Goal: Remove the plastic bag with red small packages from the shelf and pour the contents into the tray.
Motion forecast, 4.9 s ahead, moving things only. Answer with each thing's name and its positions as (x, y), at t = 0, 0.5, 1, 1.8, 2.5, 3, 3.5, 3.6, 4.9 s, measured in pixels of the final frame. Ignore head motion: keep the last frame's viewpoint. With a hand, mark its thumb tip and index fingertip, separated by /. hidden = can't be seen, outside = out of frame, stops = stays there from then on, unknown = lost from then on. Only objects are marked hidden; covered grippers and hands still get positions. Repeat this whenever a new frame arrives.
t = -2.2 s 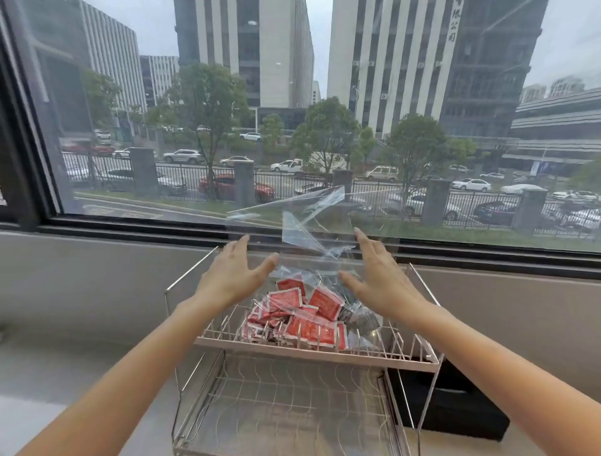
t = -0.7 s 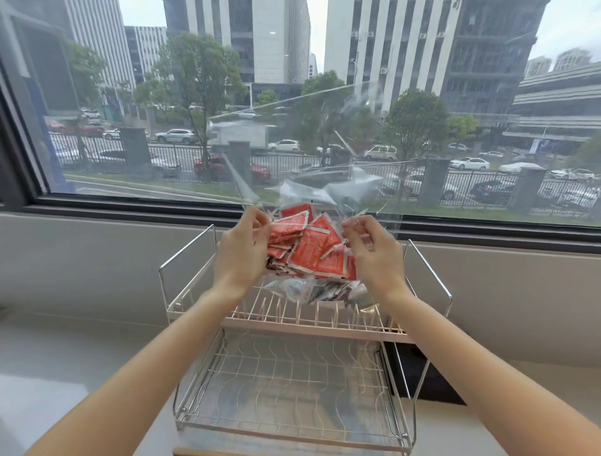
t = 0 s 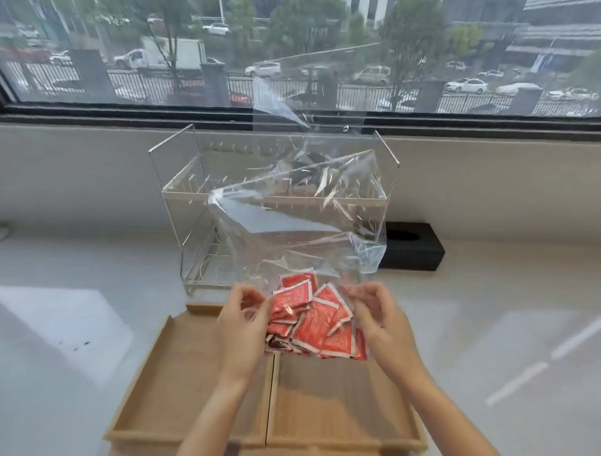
clear plastic bag for red packets: (305, 268) (322, 334) (328, 342) (330, 345) (334, 357) (333, 365) (335, 366) (335, 367) (340, 362)
bunch of small red packets: (313, 318) (317, 380) (322, 395) (323, 399) (322, 409) (319, 410) (320, 410) (321, 411) (325, 410)
left hand: (273, 293)/(267, 301) (285, 359)/(282, 354) (268, 301)/(245, 289) (275, 283)/(274, 281) (288, 296)/(298, 288) (292, 297)/(299, 288) (297, 300)/(297, 295) (294, 299)/(296, 294) (297, 293)/(304, 295)
right hand: (350, 300)/(347, 296) (355, 344)/(351, 340) (367, 349)/(356, 346) (425, 257)/(439, 229) (316, 274)/(314, 274) (301, 269)/(296, 305) (294, 307)/(289, 329) (293, 308)/(293, 328) (322, 296)/(313, 312)

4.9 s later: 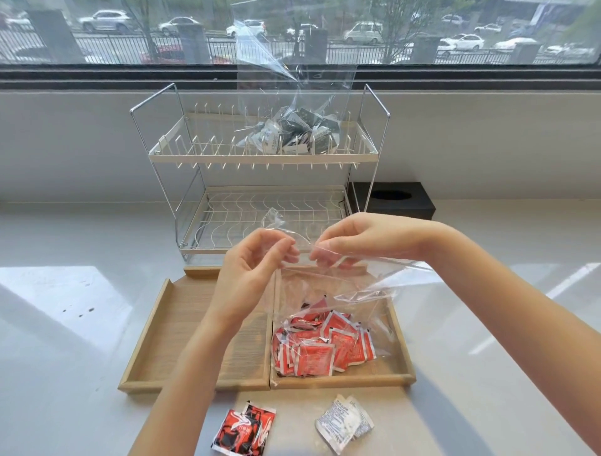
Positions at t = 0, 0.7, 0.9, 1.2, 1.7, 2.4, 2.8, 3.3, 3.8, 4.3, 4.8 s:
clear plastic bag for red packets: (333, 303) (335, 303) (337, 302) (338, 294) (337, 293) (342, 286) (341, 276) (343, 266) (340, 266) (342, 253) (328, 253)
bunch of small red packets: (321, 342) (323, 343) (323, 343) (325, 344) (327, 343) (329, 340) (330, 330) (332, 321) (330, 319) (332, 315) (326, 315)
left hand: (291, 241)/(298, 244) (283, 244)/(297, 231) (280, 242)/(294, 226) (275, 238)/(289, 222) (269, 232)/(284, 225) (270, 219)/(282, 218) (266, 216)/(279, 218) (261, 209)/(276, 211) (258, 208)/(275, 212) (253, 202)/(271, 206) (249, 197)/(267, 200)
right hand: (315, 245)/(308, 261) (303, 252)/(292, 267) (304, 248)/(300, 254) (317, 199)/(312, 202) (336, 222)/(327, 231) (357, 204)/(354, 212) (355, 188)/(358, 206) (381, 176)/(378, 188) (395, 189)/(393, 207) (453, 91)/(445, 102) (372, 243)/(370, 229)

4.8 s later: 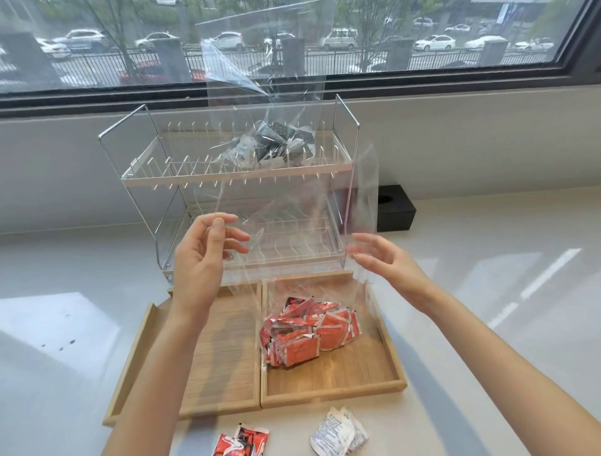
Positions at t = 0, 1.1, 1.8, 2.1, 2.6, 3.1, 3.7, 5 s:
clear plastic bag for red packets: (305, 268) (308, 282) (310, 285) (310, 312) (320, 352) (335, 357) (325, 310) (301, 323)
bunch of small red packets: (307, 332) (311, 328) (314, 334) (321, 355) (329, 385) (319, 368) (321, 331) (320, 341)
left hand: (221, 219)/(239, 220) (294, 332)/(275, 320) (294, 355)/(285, 315) (291, 369)/(275, 340) (276, 404)/(288, 394) (264, 370)/(270, 366) (228, 291)/(239, 279) (228, 389)/(232, 367)
right hand: (351, 253)/(349, 239) (350, 261)/(350, 261) (354, 319)/(353, 321) (367, 333)/(369, 341) (382, 363)/(386, 379) (399, 340)/(394, 351) (404, 249)/(409, 262) (367, 352)/(370, 348)

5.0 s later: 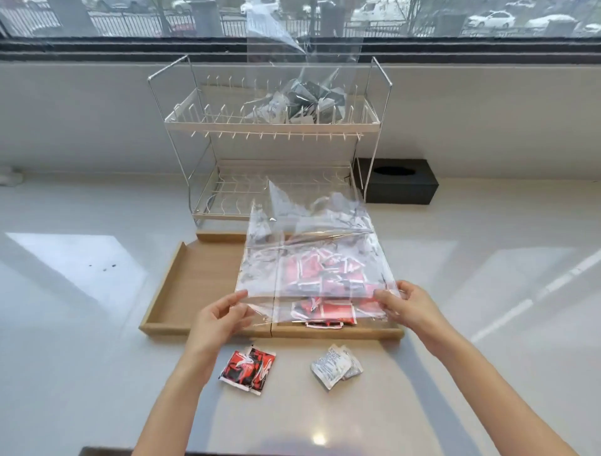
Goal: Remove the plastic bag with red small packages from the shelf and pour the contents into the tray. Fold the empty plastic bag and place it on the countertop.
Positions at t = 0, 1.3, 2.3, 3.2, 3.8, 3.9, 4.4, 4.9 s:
clear plastic bag for red packets: (315, 263) (304, 258) (369, 238) (432, 229) (419, 234) (422, 230) (429, 229) (423, 233)
left hand: (246, 308)/(250, 292) (248, 258)/(239, 236) (294, 205)/(302, 205) (394, 204)/(386, 190) (395, 213)/(385, 194) (411, 218)/(395, 198) (412, 223)/(397, 203) (412, 202)/(395, 172)
right hand: (371, 296)/(375, 294) (356, 244)/(356, 232) (451, 202)/(455, 201) (475, 198)/(468, 193) (442, 215)/(443, 205) (432, 216)/(430, 205) (422, 223)/(425, 204) (428, 202)/(430, 170)

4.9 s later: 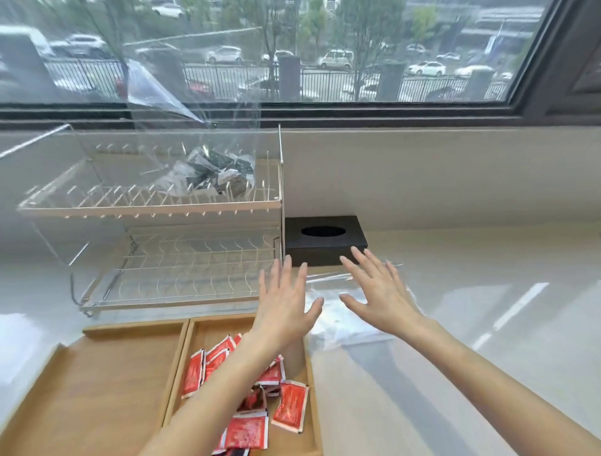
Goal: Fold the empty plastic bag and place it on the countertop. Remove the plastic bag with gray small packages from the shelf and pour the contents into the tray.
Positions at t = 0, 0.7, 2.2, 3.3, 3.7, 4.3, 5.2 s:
clear plastic bag of gray packets: (202, 146) (202, 146) (175, 92) (106, 369) (107, 367) (88, 377) (53, 391)
left hand: (321, 290)/(304, 253) (190, 242)/(171, 196) (89, 75)/(95, 81) (5, 388)/(10, 390) (10, 353)/(16, 352) outside/(8, 305) (7, 300)/(10, 300)
right hand: (339, 289)/(340, 249) (239, 248)/(244, 198) (221, 90)/(222, 89) (151, 373)/(156, 367) (156, 370)/(154, 330) (193, 271)/(200, 254) (6, 282)/(17, 298)

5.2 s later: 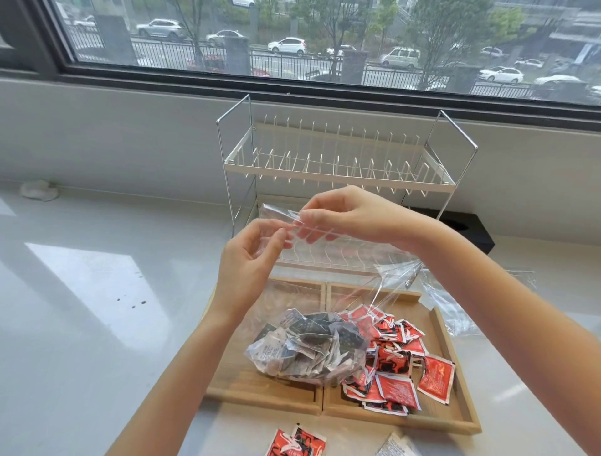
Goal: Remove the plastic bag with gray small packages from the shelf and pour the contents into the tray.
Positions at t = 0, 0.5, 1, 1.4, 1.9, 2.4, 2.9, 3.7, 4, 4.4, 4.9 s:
clear plastic bag of gray packets: (312, 310) (311, 308) (310, 312) (311, 308) (311, 307) (308, 303) (308, 300) (307, 303) (307, 304) (309, 295) (320, 288)
left hand: (287, 229)/(295, 229) (279, 222)/(288, 228) (286, 228)/(295, 233) (291, 219)/(297, 226) (268, 221)/(281, 221) (259, 221)/(273, 222) (256, 226)/(271, 228) (242, 221)/(259, 225) (241, 221)/(257, 226) (234, 221)/(250, 226) (235, 220)/(252, 224)
right hand: (297, 213)/(293, 229) (299, 205)/(302, 204) (286, 232)/(288, 225) (298, 209)/(296, 212) (311, 193)/(314, 178) (335, 184)/(333, 184) (348, 202)/(349, 200) (366, 215)/(372, 208) (384, 209)/(385, 208) (388, 177)/(386, 177) (387, 159)/(372, 165)

